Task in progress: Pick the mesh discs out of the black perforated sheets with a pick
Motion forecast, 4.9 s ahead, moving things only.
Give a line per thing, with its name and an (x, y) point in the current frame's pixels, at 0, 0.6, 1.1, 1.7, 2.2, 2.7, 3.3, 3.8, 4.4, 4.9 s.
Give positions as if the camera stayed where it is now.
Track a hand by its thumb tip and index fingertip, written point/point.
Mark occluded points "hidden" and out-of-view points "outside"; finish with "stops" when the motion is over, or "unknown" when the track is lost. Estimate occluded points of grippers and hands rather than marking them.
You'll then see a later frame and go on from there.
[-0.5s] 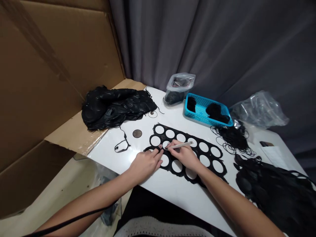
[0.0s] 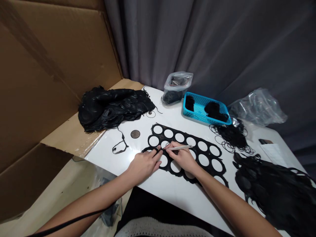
thin silver pick tool: (180, 148) (195, 128) (195, 152) (185, 164) (210, 146) (195, 173) (193, 177) (182, 192) (191, 178) (212, 149)
small bunch of black rubber rings: (150, 149) (150, 148) (163, 152) (163, 153) (162, 161) (160, 170) (160, 168) (161, 170) stops
left hand: (159, 161)/(162, 152) (159, 160)/(161, 151) (171, 166)/(175, 155) (170, 166)/(174, 155) (170, 174)/(174, 164) (169, 183)/(173, 173) (169, 182)/(173, 173) (169, 180)/(173, 172) (168, 182)/(173, 173) (168, 184)/(173, 175)
right hand: (168, 149)/(168, 153) (190, 128)/(189, 131) (182, 152)/(182, 156) (183, 154)/(178, 153) (195, 148)/(197, 152) (181, 173)/(181, 177) (179, 174)/(180, 178) (180, 177)/(174, 177) (178, 174)/(178, 177) (201, 147)/(201, 151)

